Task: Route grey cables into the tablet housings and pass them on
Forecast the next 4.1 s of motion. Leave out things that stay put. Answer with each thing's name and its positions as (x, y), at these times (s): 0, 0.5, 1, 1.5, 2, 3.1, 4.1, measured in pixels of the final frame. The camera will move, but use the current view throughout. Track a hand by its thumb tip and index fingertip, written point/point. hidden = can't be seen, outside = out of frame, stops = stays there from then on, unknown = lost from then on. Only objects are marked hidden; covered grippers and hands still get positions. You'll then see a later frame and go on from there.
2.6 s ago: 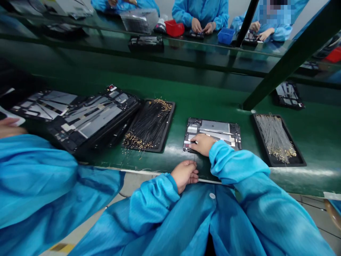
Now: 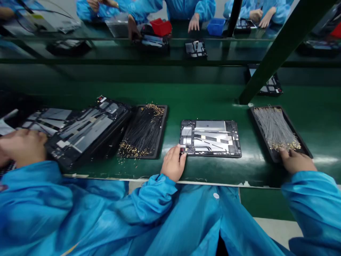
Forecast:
cream plastic pry tool: hidden hidden hidden (236, 161) (231, 151) (223, 148) (232, 170)
thin grey cable: hidden (291, 148) (212, 167) (221, 150) (220, 149) (216, 147) hidden
left hand: (184, 155)/(181, 145) (183, 156)/(182, 149) (215, 176)/(221, 168) (218, 155)/(218, 155) (217, 153)/(217, 153) (217, 154)/(218, 154) (194, 136)/(195, 139)

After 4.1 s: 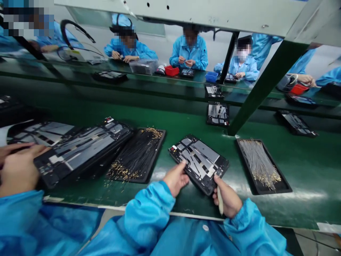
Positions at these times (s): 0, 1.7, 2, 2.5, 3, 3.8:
open tablet housing: (199, 163) (160, 109) stops
open tablet housing: (218, 114) (212, 110) (202, 110) (198, 171) stops
cream plastic pry tool: (220, 201) hidden hidden (186, 212) (188, 204) hidden
left hand: (186, 162)/(187, 165) (205, 114)/(208, 118) (181, 115)/(183, 112) (164, 147)/(160, 147) (144, 139)/(142, 145) (173, 193)/(177, 190)

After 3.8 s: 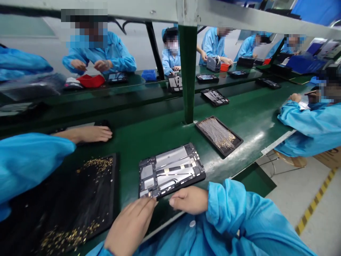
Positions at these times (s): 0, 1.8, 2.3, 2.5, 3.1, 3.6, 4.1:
thin black cable: (163, 200) (159, 188) (158, 191) (158, 193) (157, 197) stops
left hand: (151, 208)/(156, 202) (161, 196)/(164, 192) (153, 199)/(159, 196) unknown
right hand: (172, 203)/(172, 210) (170, 175)/(167, 172) (153, 186)/(153, 187) (164, 167)/(162, 170) (168, 164)/(166, 168) (160, 168)/(163, 169) (159, 170)/(161, 171)

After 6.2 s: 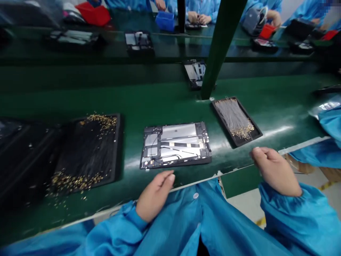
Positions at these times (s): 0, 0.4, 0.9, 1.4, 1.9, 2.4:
cream plastic pry tool: hidden (204, 182) (206, 158) (200, 156) (194, 155) (187, 154)
thin grey cable: (213, 164) (169, 177) (189, 153) (187, 152) (185, 152) (183, 152)
left hand: (173, 178)/(173, 173) (190, 190)/(194, 185) (187, 162)/(189, 162) stops
right hand: (243, 153)/(241, 157) (191, 188)/(196, 191) (213, 142)/(209, 139) (206, 150)/(205, 144) (196, 149)/(192, 150) (193, 149)/(190, 151)

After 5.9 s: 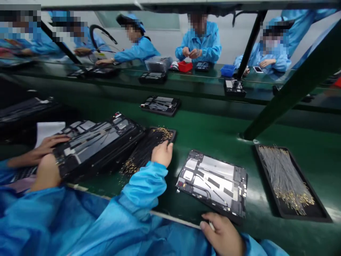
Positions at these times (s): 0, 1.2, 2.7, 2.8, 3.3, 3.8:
cream plastic pry tool: (212, 226) hidden (205, 188) stops
thin black cable: hidden (192, 181) (200, 183) stops
left hand: (173, 147)/(172, 146) (180, 182)/(183, 179) (196, 188)/(197, 185) stops
right hand: (202, 225)/(200, 218) (207, 181)/(205, 176) (212, 182)/(211, 174) (212, 181)/(212, 174) stops

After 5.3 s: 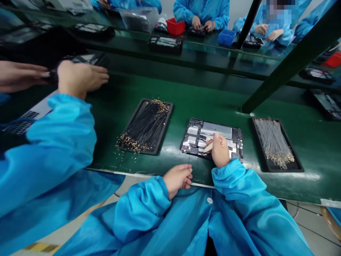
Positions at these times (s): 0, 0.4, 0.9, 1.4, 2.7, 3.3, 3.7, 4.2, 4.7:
cream plastic pry tool: (208, 147) (208, 148) (205, 156) hidden hidden (232, 187) (237, 162) (234, 159) (233, 158)
thin grey cable: hidden hidden hidden hidden (238, 172) (215, 158) (222, 154) stops
left hand: (191, 168)/(192, 166) (197, 169)/(198, 166) (198, 160)/(198, 160) (194, 157)/(195, 159) (202, 165)/(200, 164) (217, 166)/(218, 166) (221, 160)/(219, 159) stops
right hand: (216, 134)/(212, 136) (216, 134)/(211, 136) (193, 142)/(193, 142) (198, 139)/(199, 142) unknown

